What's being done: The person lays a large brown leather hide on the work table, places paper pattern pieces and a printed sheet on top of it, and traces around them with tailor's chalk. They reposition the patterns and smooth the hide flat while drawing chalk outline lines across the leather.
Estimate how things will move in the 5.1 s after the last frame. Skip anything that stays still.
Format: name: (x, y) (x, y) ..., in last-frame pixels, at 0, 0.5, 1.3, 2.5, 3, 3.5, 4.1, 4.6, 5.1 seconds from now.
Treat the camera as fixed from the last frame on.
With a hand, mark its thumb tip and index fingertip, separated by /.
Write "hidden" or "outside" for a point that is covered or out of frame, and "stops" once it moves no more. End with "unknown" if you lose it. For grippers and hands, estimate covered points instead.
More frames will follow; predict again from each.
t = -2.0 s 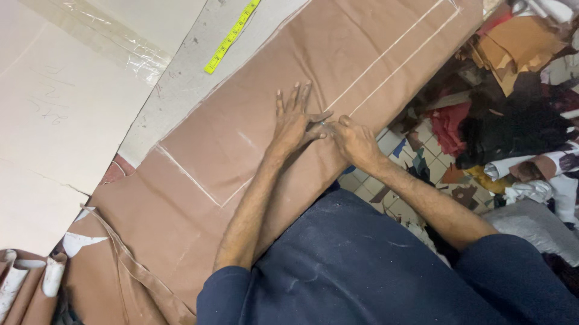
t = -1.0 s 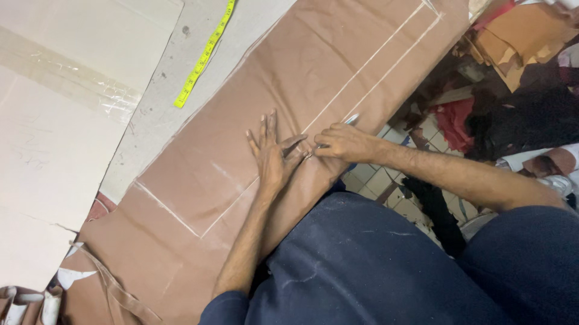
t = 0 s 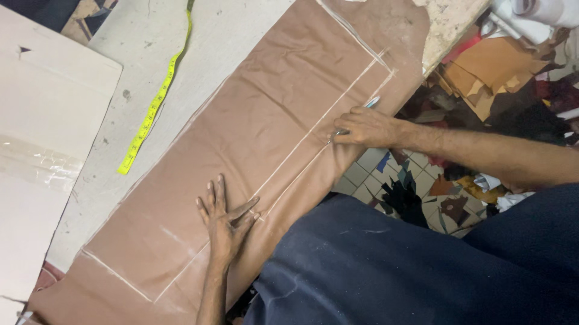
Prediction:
notched brown leather panel with white back: (235, 153) (235, 153) (246, 152) outside outside stops
large brown leather hide: (267, 235) (267, 235) (267, 235) (267, 235) (267, 235) (267, 235) (267, 235) (284, 216) (277, 215)
yellow measuring tape: (173, 68) (173, 68) (173, 68) (173, 68) (182, 34) (174, 55) (176, 40) outside (147, 32)
teal utility knife: (369, 105) (419, 59) (363, 22) hidden outside outside stops
left hand: (257, 218)/(255, 199) (255, 223)/(253, 204) (136, 235)/(108, 228) outside (153, 64)/(147, 60) (134, 7)/(129, 5) (180, 57)/(168, 60) outside (101, 291)/(75, 303)
right hand: (348, 139)/(335, 139) (401, 95)/(384, 94) (361, 33)/(365, 14) outside outside (400, 44)/(399, 27) (388, 67)/(401, 36) (431, 60)/(449, 40) (416, 55)/(425, 53)

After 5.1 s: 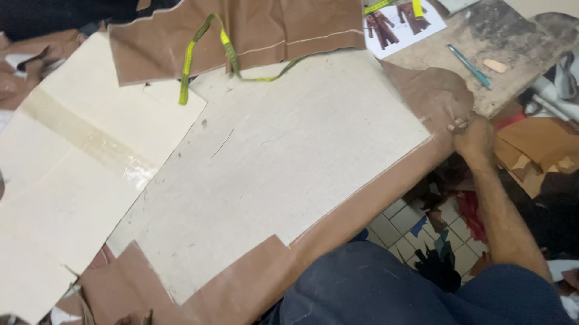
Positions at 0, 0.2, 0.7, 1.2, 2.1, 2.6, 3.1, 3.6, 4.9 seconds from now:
large brown leather hide: (299, 255) (298, 259) (293, 262) (283, 266) (217, 209) (219, 208) (244, 201) (222, 230) (239, 210)
left hand: (132, 286)/(109, 292) (133, 307)/(98, 320) (97, 299)/(88, 306) outside (13, 257)/(14, 265) outside outside outside outside
right hand: (448, 125)/(457, 123) (456, 123)/(461, 123) (450, 120)/(460, 117) (451, 120)/(461, 114) (316, 67)/(323, 56) (421, 135)/(447, 121) unknown

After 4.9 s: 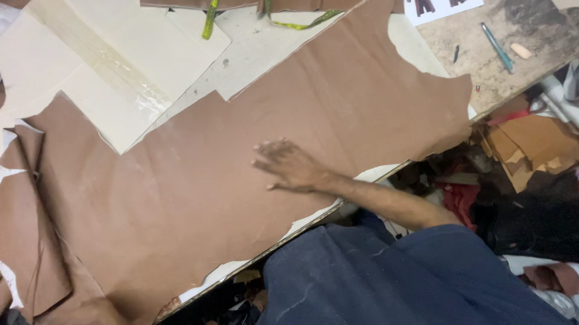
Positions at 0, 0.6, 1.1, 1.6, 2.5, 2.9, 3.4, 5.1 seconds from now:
large brown leather hide: (240, 172) (240, 172) (240, 172) (240, 172) (240, 172) (240, 172) (255, 160) (305, 204)
left hand: (88, 285)/(52, 310) (438, 134)/(412, 99) (317, 142)/(289, 129) (174, 256)/(146, 276) (174, 264)/(148, 277) (167, 268)/(144, 278) (176, 273)/(152, 289) outside
right hand: (269, 189)/(255, 160) (375, 59)/(373, 29) (375, 61)/(373, 33) (375, 61)/(373, 32) (378, 58)/(380, 35) (379, 59)/(379, 31) (385, 33)/(387, 16) unknown

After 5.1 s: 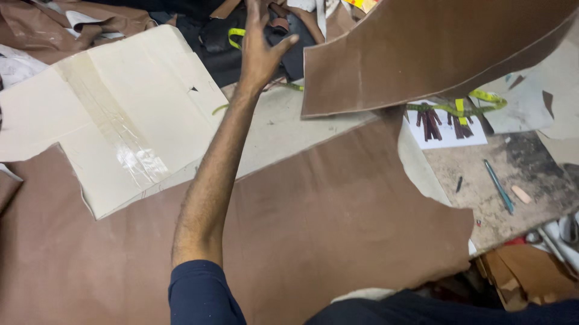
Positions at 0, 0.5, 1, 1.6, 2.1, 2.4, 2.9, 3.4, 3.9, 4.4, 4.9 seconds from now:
notched brown leather panel with white back: hidden hidden (258, 246) (305, 233) (302, 225) (302, 222) (299, 221) (282, 226) (282, 232) stops
left hand: (299, 37)/outside (317, 203)/(313, 196) (111, 272)/(126, 266) (239, 304)/(232, 288) (231, 286)/(229, 262) (230, 285)/(229, 261) (244, 276)/(221, 263) (168, 270)/(120, 278) (166, 277)/(120, 282) (165, 275)/(120, 282) (144, 292)/(116, 299)

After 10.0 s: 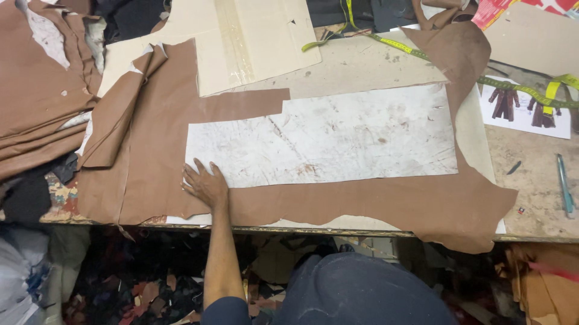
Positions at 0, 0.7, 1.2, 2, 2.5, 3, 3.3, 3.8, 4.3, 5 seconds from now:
left hand: (212, 163)/(193, 159) (215, 167)/(197, 162) (216, 168)/(197, 162) (215, 171)/(197, 164) (215, 170)/(196, 164) (271, 187)/(267, 177) (342, 223)/(350, 213) (338, 220)/(343, 216) (340, 217)/(343, 210) (353, 245)/(350, 238)

